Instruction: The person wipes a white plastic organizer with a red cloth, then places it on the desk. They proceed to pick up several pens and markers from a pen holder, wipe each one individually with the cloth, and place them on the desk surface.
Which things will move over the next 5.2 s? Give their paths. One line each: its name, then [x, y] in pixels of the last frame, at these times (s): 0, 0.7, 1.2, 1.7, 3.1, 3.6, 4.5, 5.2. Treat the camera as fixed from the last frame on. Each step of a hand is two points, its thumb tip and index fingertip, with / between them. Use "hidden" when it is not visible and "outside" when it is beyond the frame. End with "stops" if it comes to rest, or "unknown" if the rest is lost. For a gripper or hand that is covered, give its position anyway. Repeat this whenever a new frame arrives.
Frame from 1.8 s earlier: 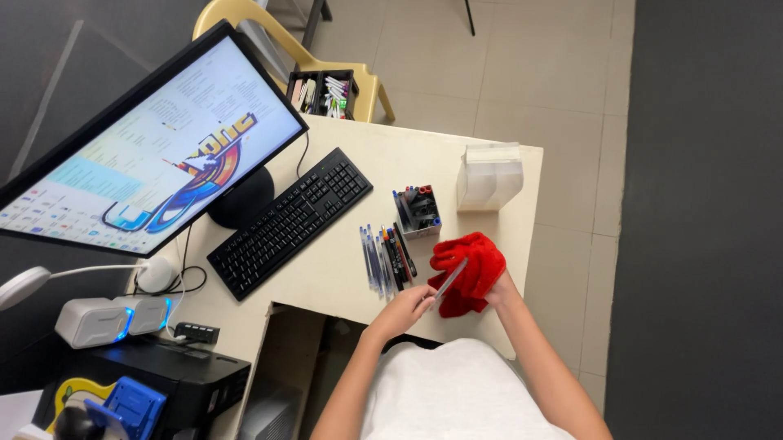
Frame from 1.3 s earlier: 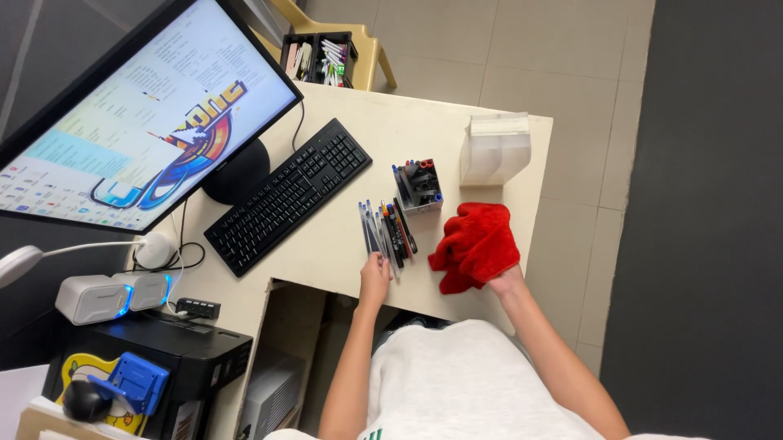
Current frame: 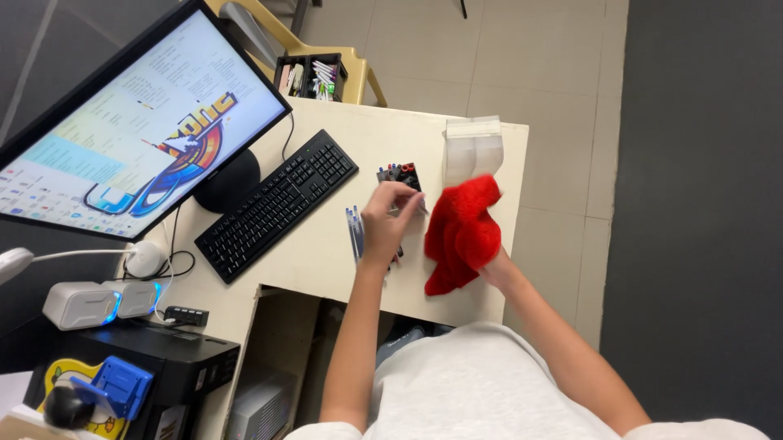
red cloth: [462, 232] [448, 262] [468, 224] [464, 242] [473, 258] [459, 252] [449, 258] [459, 250]
clear pen with blue cap: [418, 205] [435, 231] [471, 269] [431, 254] [351, 241] stops
blue ballpoint pen: hidden hidden hidden hidden [393, 179] [435, 234] [426, 254] [435, 273]
left hand: [421, 196]/[414, 193] [435, 208]/[430, 212] [457, 256]/[447, 254] [436, 269]/[434, 273] [394, 185]/[389, 183] [419, 208]/[415, 208] [429, 251]/[423, 249] [435, 278]/[434, 278]
right hand: [467, 222]/[454, 211] [434, 252]/[434, 245] [466, 225]/[467, 209] [478, 213]/[461, 213] [509, 242]/[462, 231] [472, 241]/[443, 224] [446, 250]/[440, 236] [469, 240]/[459, 238]

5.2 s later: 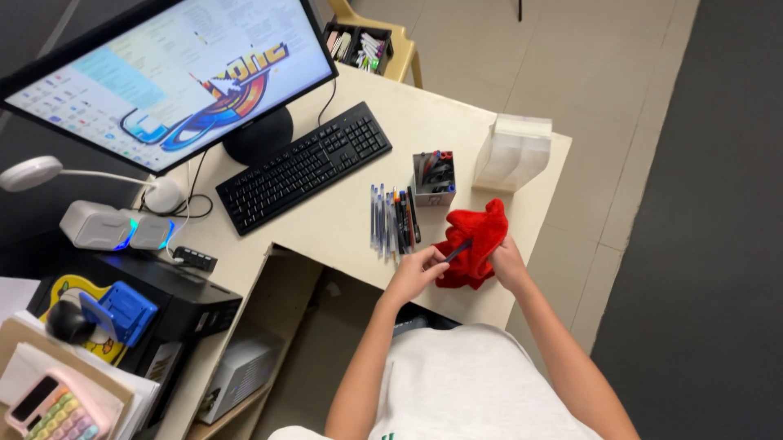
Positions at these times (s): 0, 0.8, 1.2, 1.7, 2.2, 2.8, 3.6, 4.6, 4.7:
red cloth: [472, 244] [494, 246] [500, 253] [503, 260] [476, 247] [484, 253] [491, 241] [498, 227] [505, 226]
blue ballpoint pen: [455, 254] [375, 210] [384, 220] stops
black marker: hidden hidden hidden [436, 178] [462, 217] [494, 265] [489, 260] [494, 257] [504, 264]
left hand: [446, 265]/[444, 265] [379, 231]/[376, 232] [412, 195]/[416, 184] [439, 182]/[438, 175] [477, 220]/[474, 211] [465, 258]/[469, 259] [472, 261]/[475, 252] [495, 276]/[489, 229] [494, 287]/[492, 241]
right hand: [485, 236]/[475, 232] [533, 230]/[503, 217] [509, 245]/[481, 225] [524, 252]/[486, 222] [489, 247]/[477, 230] [491, 244]/[487, 231] [499, 227]/[488, 226] [514, 222]/[498, 216] [531, 217]/[513, 211]

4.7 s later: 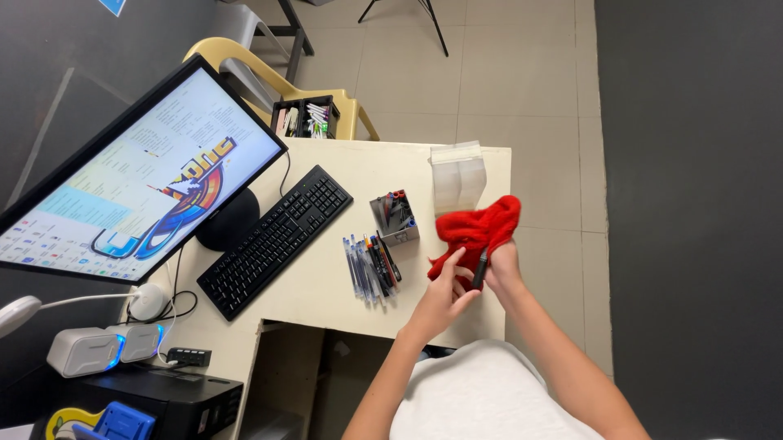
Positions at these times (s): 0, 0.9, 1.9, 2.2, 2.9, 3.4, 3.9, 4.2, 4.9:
red cloth: [475, 232] [462, 249] [442, 284] [440, 285] [458, 276] [480, 270] [481, 272] [476, 268] [465, 272]
black marker: [481, 269] [462, 227] [408, 278] [410, 281] [370, 259] [364, 250] [324, 297] [326, 299] [351, 248]
left hand: [477, 294]/[462, 251] [463, 275]/[454, 265] [402, 267]/[415, 266] [403, 270]/[418, 270] [370, 267]/[359, 260] [373, 251]/[362, 240] [343, 225]/[324, 217] [338, 303]/[322, 297] [358, 257]/[344, 244]
right hand: [495, 218]/[477, 216] [470, 245]/[454, 239] [435, 292]/[429, 286] [437, 293]/[430, 289] [464, 273]/[457, 266] [485, 267]/[460, 256] [499, 265]/[469, 247] [485, 247]/[445, 239] [476, 251]/[441, 250]

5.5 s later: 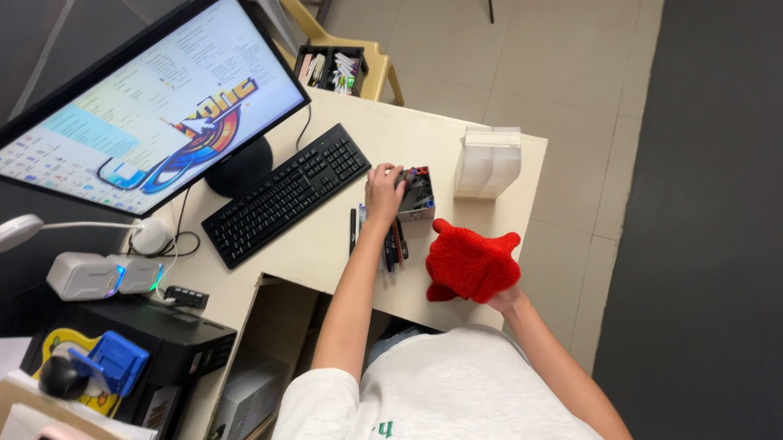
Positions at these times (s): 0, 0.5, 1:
red cloth: [472, 262] [472, 248] [459, 249]
translucent white pen: [401, 180] [418, 214] [452, 221]
left hand: [403, 185]/[401, 169] [417, 187]/[415, 178] [451, 227]/[458, 209]
right hand: [487, 247]/[455, 236] [486, 233]/[463, 218] [459, 230]/[451, 220]

